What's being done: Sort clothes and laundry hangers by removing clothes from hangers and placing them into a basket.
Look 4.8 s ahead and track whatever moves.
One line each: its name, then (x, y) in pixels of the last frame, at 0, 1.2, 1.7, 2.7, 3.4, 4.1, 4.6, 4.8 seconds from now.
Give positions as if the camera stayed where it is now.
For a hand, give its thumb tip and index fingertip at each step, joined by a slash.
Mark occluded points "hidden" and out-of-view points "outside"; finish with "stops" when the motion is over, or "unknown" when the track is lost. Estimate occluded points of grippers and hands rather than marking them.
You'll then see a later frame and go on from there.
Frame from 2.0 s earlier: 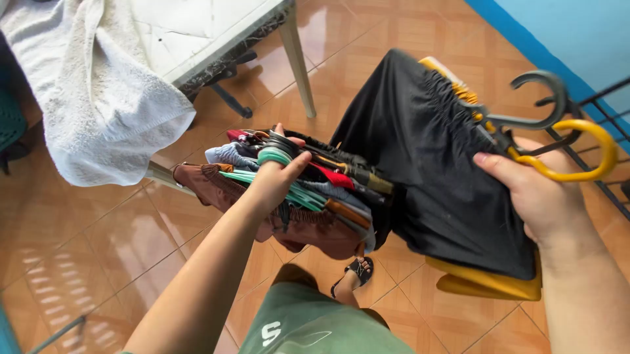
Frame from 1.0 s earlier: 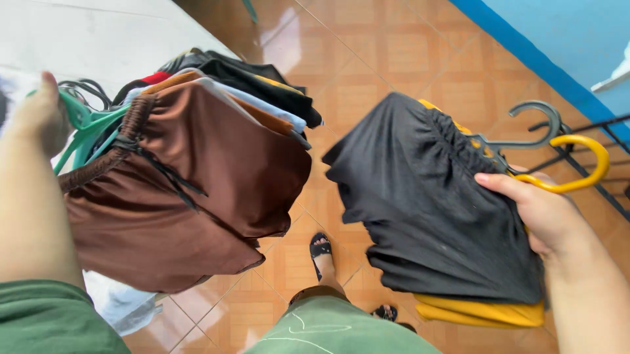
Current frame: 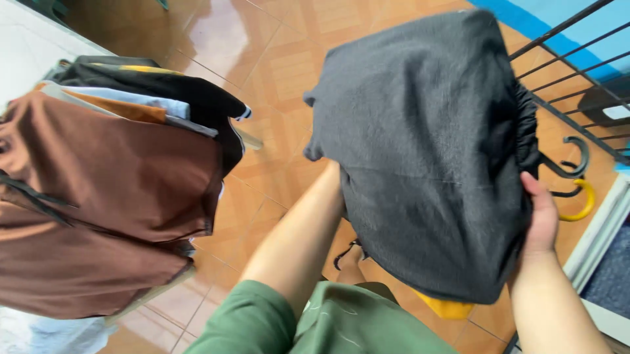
black, yellow and grey shorts bunch: (423, 157) (397, 168) (380, 183) (384, 189) (374, 170) (379, 172) (360, 171) (362, 175)
yellow and grey hangers bunch: (563, 179) (323, 152) (311, 165) (384, 145) (361, 118) (381, 134) (361, 146) (376, 155)
left hand: (397, 151)/(411, 160) (348, 143)/(369, 146) (338, 158)/(348, 157) (395, 158)/(375, 127) (365, 99)/(370, 96) (373, 131)/(386, 114) (326, 110)/(335, 98) (344, 115)/(356, 102)
right hand: (527, 174)/(492, 161) (443, 202)/(433, 189) (410, 192)/(404, 189) (408, 188)/(417, 169) (406, 209)/(411, 198) (435, 185)/(457, 202) (423, 229)/(431, 206) (419, 202)/(420, 188)

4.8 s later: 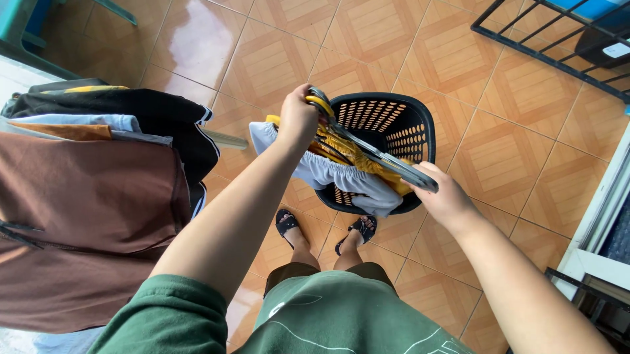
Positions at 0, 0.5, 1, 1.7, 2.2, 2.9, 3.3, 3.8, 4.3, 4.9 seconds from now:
black, yellow and grey shorts bunch: (340, 167) (345, 164) (344, 164) (374, 171) (336, 142) (393, 176) (369, 146) (373, 194) stops
yellow and grey hangers bunch: (354, 143) (341, 109) (375, 131) (408, 108) (444, 162) (483, 197) (465, 170) (369, 166) outside outside
left hand: (314, 107)/(324, 91) (282, 67)/(290, 60) (315, 88)/(323, 80) (338, 89)/(344, 82) (432, 129)/(434, 132) (385, 159)/(391, 155) (342, 150)/(345, 140) (327, 157)/(341, 157) (188, 303)/(183, 294) outside
right hand: (404, 185)/(403, 170) (439, 205)/(444, 206) (398, 183)/(409, 185) (418, 204)/(425, 198) (458, 183)/(456, 172) (523, 228)/(514, 203) (491, 201)/(488, 194) (395, 162)/(392, 174) (216, 276)/(215, 275) (83, 336)/(85, 340)

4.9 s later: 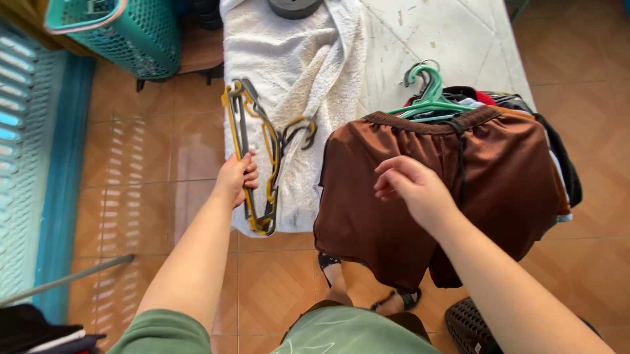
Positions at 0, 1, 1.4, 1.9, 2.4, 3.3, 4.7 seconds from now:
yellow and grey hangers bunch: (258, 152) (269, 115) stops
brown, orange and grey shorts bunch: (433, 192) (394, 189) (399, 183) (419, 189) (497, 261) outside outside
green plastic hangers bunch: (429, 101) (395, 104) (401, 103) (442, 117) outside outside outside
left hand: (249, 154)/(251, 155) (319, 152)/(310, 124) (344, 165)/(325, 121) (339, 158)/(319, 119) (466, 232)/(467, 227) (524, 283)/(536, 289) (589, 323)/(564, 321)
right hand: (387, 175)/(378, 174) (415, 124)/(423, 111) (420, 129)/(429, 105) (456, 144)/(451, 132) (601, 313)/(585, 286) outside outside

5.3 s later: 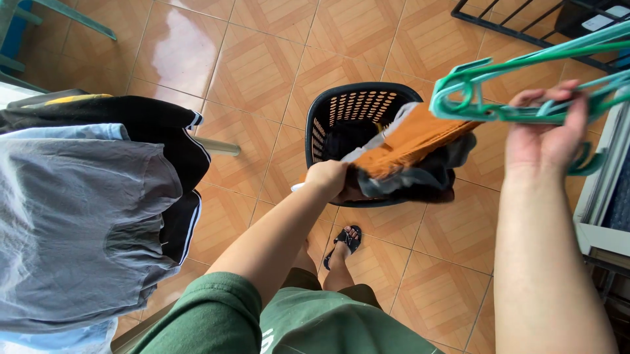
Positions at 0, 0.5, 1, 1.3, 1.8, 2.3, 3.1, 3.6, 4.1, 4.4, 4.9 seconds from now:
brown, orange and grey shorts bunch: (408, 157) (364, 158) (364, 132) (291, 182) stops
green plastic hangers bunch: (532, 93) (405, 147) (428, 152) (348, 157) (87, 350) outside outside stops
grey and light blue shorts bunch: (84, 226) (84, 226) (84, 226) (84, 226) (84, 226) (84, 226) (141, 254) (65, 309) (59, 343) (219, 263) (323, 248)
black plastic hangers bunch: outside outside outside outside outside outside (34, 271) outside outside (203, 231) (367, 229)
left hand: (338, 180)/(340, 175) (393, 143)/(395, 133) (361, 133)/(340, 106) (333, 164)/(341, 163) (171, 321)/(180, 314) outside outside outside (74, 329)/(21, 321) (178, 262)/(167, 250) (266, 250)/(271, 217)
right hand: (596, 89)/(580, 91) (427, 140)/(418, 135) (441, 139)/(437, 144) (369, 137)/(365, 142) (175, 292)/(172, 285) (134, 270)/(133, 275) (108, 232)/(86, 221) (68, 238)/(63, 226) (123, 275)/(112, 263) (276, 214)/(265, 192) (383, 227)/(374, 212)

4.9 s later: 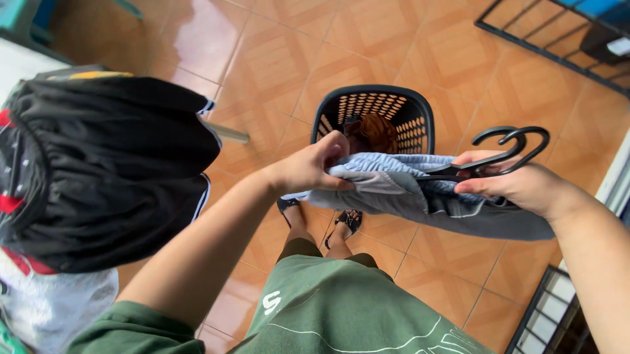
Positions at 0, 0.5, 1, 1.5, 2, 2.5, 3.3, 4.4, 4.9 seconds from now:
grey and light blue shorts bunch: (413, 192) (406, 194) (404, 189) (387, 170) (366, 151) (358, 146) (340, 186) stops
black plastic hangers bunch: (482, 165) (477, 186) (485, 179) (436, 151) (504, 117) (474, 108) (185, 315) outside outside
black and red-trimmed shorts bunch: (103, 167) (103, 167) (103, 167) (103, 167) (103, 167) (103, 167) (103, 167) (103, 167) (157, 206)
wire and black hangers bunch: (41, 194) (41, 194) (41, 194) (41, 194) (41, 194) (41, 194) (41, 194) (41, 194) (68, 209)
left hand: (350, 191)/(353, 163) (338, 192)/(344, 168) (311, 161)/(308, 148) (352, 183)/(344, 176) (354, 165)/(346, 160) (363, 175)/(354, 157) (188, 313)/(198, 307) outside (93, 350)/outside
right hand: (463, 186)/(451, 173) (454, 199)/(443, 187) (475, 199)/(477, 202) (415, 162)/(419, 161) (533, 106)/(515, 124) (490, 110)/(474, 129) (209, 298)/(219, 298) (119, 223)/(113, 218) (120, 189)/(97, 176)

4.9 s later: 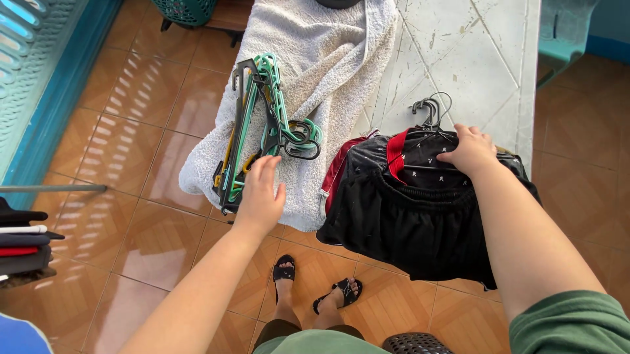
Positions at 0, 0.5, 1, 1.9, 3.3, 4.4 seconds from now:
black and red-trimmed shorts bunch: (423, 206) (428, 234) outside outside outside outside
wire and black hangers bunch: (435, 126) (463, 150) outside outside outside outside
left hand: (283, 184)/(277, 158) (326, 210)/(330, 182) (421, 291)/(411, 294) outside outside outside
right hand: (440, 158)/(454, 127) (459, 170)/(464, 164) outside outside outside outside

